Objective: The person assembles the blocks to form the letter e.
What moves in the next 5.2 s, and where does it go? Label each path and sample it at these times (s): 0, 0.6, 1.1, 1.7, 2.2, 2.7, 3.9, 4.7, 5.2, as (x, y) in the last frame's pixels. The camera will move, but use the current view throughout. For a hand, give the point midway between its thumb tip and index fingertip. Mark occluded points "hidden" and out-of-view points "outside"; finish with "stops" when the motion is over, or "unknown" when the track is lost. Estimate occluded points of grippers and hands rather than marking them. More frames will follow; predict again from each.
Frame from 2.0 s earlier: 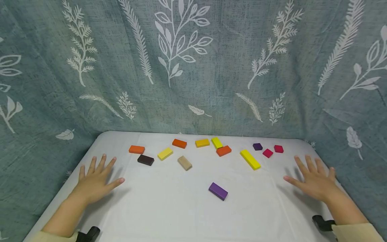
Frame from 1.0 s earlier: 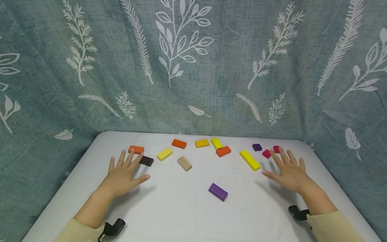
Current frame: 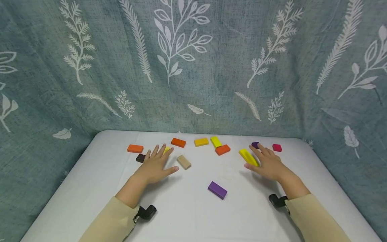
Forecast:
natural wood block: (184, 162) (184, 162) (184, 162) (184, 162) (186, 164) (188, 167) (195, 167) stops
long yellow block: (249, 158) (249, 158) (248, 158) (248, 158) (244, 163) (235, 167) (216, 168) stops
left hand: (181, 156) (189, 155) (191, 159) (191, 160) (190, 161) (192, 164) (198, 165) stops
right hand: (250, 154) (248, 153) (249, 155) (249, 157) (245, 161) (236, 164) (218, 166) (218, 166) (221, 166)

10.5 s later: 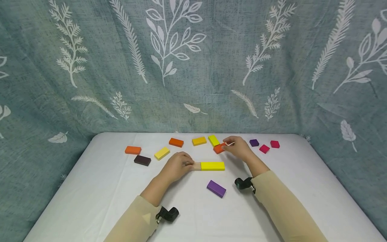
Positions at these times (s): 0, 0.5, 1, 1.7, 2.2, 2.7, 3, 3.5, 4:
orange block: (220, 148) (220, 148) (222, 149) (223, 154) stops
right hand: (226, 143) (224, 145) (225, 148) (227, 151) stops

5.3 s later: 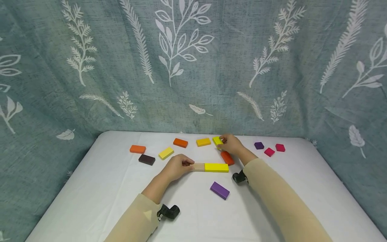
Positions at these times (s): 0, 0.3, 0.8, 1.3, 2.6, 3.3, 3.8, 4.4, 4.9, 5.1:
short lemon-yellow block: (218, 142) (217, 142) (215, 145) (215, 147) stops
right hand: (222, 141) (221, 142) (220, 144) (219, 146) (220, 146) (217, 139) (207, 139) (206, 142) stops

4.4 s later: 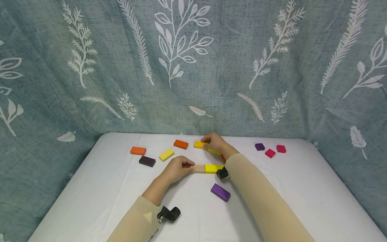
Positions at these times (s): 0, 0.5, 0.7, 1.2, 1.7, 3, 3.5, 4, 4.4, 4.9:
right hand: (206, 143) (205, 145) (205, 145) (206, 145) (206, 145) (209, 144) (210, 156) (210, 164) (209, 166) (209, 167)

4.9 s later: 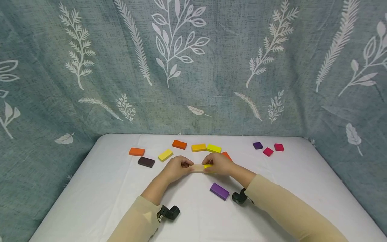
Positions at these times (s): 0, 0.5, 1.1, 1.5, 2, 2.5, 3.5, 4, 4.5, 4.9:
dark orange block: (180, 144) (180, 144) (181, 144) (181, 144) (183, 146) (184, 150) stops
left hand: (198, 165) (196, 157) (189, 143) (187, 142) (187, 145) (188, 149) (190, 151) (191, 150) (189, 149) (185, 148)

